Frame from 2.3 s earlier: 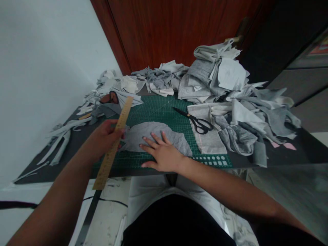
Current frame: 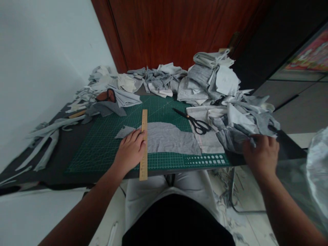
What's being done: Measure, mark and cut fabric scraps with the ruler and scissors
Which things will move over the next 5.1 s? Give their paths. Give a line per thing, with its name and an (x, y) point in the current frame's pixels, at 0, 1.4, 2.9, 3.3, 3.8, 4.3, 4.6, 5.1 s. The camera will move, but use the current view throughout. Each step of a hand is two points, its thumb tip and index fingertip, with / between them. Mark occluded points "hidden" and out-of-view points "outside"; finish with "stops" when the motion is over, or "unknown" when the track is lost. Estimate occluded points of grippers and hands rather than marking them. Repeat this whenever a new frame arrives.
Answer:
pink tailor's chalk: hidden hidden (142, 136) (143, 129) (143, 135) (143, 152) (164, 154) hidden

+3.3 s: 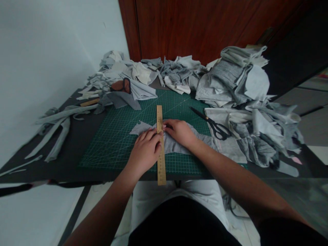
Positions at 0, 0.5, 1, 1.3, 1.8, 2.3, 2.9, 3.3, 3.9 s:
wooden ruler: (160, 143) (160, 143) (161, 143) (160, 143) (159, 141) (159, 141) (148, 131) (140, 140) (141, 140)
black tailor's scissors: (212, 124) (212, 124) (212, 124) (212, 124) (212, 124) (212, 124) (212, 123) (221, 129) (235, 167)
pink tailor's chalk: (164, 127) (165, 134) (166, 153) (195, 159) hidden hidden (310, 166) stops
left hand: (159, 143)/(164, 135) (158, 142)/(163, 136) (158, 142)/(163, 134) (158, 142)/(163, 135) (159, 140)/(160, 134) (161, 140)/(160, 134) (148, 141)/(150, 132) (149, 149)/(149, 141) (154, 155)/(154, 154)
right hand: (165, 127)/(161, 126) (165, 136)/(163, 134) (165, 154)/(163, 156) (198, 165)/(191, 159) unknown

